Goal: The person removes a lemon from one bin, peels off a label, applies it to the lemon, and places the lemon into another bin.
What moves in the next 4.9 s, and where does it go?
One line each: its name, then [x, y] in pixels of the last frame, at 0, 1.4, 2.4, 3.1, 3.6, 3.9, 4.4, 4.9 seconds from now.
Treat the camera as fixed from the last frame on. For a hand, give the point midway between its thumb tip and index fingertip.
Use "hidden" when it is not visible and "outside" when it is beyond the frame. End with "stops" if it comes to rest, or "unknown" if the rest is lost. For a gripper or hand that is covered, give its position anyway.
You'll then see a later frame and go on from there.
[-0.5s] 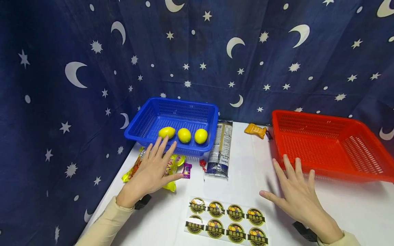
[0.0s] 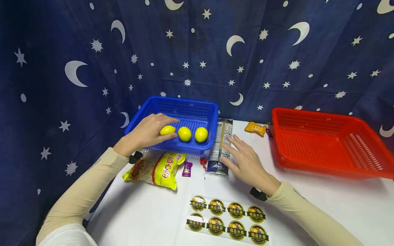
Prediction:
yellow lemon: [185, 134] [189, 135] [200, 145] [228, 184] stops
left hand: [179, 129] [191, 135] [203, 147] [230, 186] [231, 184] [228, 183] [217, 208] [220, 208]
right hand: [222, 152] [206, 146] [243, 159] [240, 179] [237, 183] [239, 182] [235, 217] [235, 221]

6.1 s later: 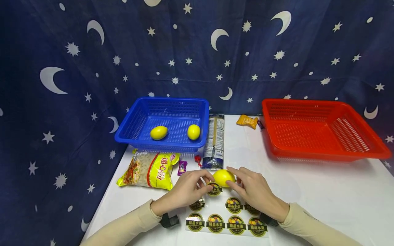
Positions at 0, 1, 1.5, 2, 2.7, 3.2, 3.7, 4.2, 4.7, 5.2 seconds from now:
yellow lemon: [223, 178] [221, 178] [221, 182] [221, 180] [223, 180] [222, 180] [224, 180] [228, 179] [276, 148] [288, 121]
round black and gold sticker: [214, 189] [213, 183] [221, 177] [221, 175] [224, 175] [223, 175] [225, 176] [230, 177] [278, 146] [288, 117]
left hand: [215, 187] [214, 180] [221, 174] [222, 173] [222, 175] [221, 176] [222, 176] [226, 177] [249, 155] [282, 142]
right hand: [229, 178] [223, 180] [220, 180] [221, 179] [229, 174] [228, 177] [229, 178] [224, 180] [271, 150] [286, 122]

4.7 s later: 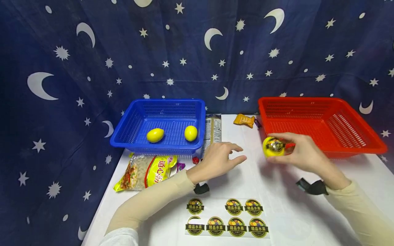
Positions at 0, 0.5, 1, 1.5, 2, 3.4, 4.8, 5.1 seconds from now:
yellow lemon: [273, 148] [285, 119] [281, 128] stops
yellow lemon: [191, 133] [191, 133] [191, 133] [191, 133] [191, 133] [189, 119] [223, 180] [223, 182]
round black and gold sticker: [276, 146] [284, 115] [280, 124] stops
left hand: [247, 155] [279, 140] [280, 141] [251, 128] [196, 119] [195, 121] [227, 182] [226, 182]
right hand: [269, 149] [283, 120] [280, 130] [281, 121] [231, 130] [213, 150] [227, 180] [227, 179]

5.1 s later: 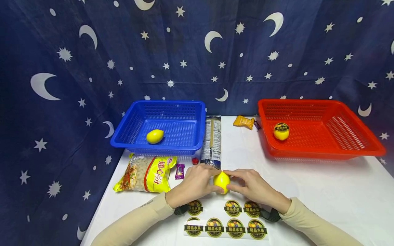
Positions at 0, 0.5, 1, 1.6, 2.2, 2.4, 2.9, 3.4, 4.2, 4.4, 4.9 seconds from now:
round black and gold sticker: [233, 208] [233, 208] [233, 208] [235, 210] [235, 213] [235, 208] [223, 181] [226, 179] stops
left hand: [225, 183] [217, 191] [225, 213] [229, 212] [231, 208] [232, 206] [221, 178] [224, 175] [227, 176] [226, 178] [225, 178]
right hand: [226, 180] [237, 193] [243, 211] [241, 213] [241, 213] [241, 211] [230, 182] [226, 183] [229, 180] [230, 181] [232, 182]

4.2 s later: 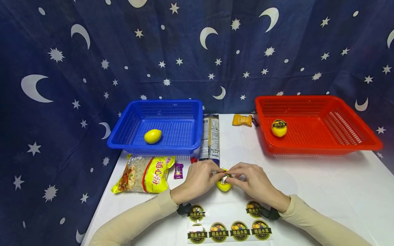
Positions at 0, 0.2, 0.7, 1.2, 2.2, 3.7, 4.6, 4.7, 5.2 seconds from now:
yellow lemon: [224, 181] [225, 181] [225, 181] [225, 180] [303, 120] [299, 128] stops
round black and gold sticker: [225, 178] [225, 177] [225, 176] [225, 177] [305, 116] [301, 125] stops
left hand: [226, 174] [225, 177] [224, 177] [223, 179] [258, 144] [225, 122] [154, 134] [155, 135] [159, 133]
right hand: [228, 179] [229, 179] [231, 180] [229, 180] [302, 123] [257, 121] [197, 150] stops

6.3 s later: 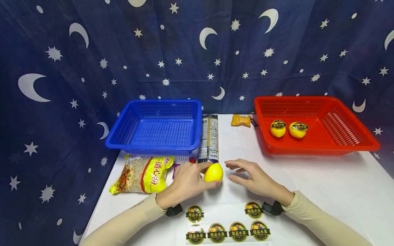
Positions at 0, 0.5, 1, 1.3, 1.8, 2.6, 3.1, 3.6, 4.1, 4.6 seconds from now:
yellow lemon: [214, 174] [216, 181] stops
round black and gold sticker: [195, 214] [195, 214] [195, 214] [195, 214] [196, 217] [198, 200] [220, 178] stops
left hand: [217, 174] [220, 179] [217, 179] [205, 192] [197, 215] [199, 199] [218, 176] [219, 175] [219, 178] [218, 179]
right hand: [228, 172] [223, 182] [221, 180] [229, 186] [234, 215] [235, 214] [223, 181] stops

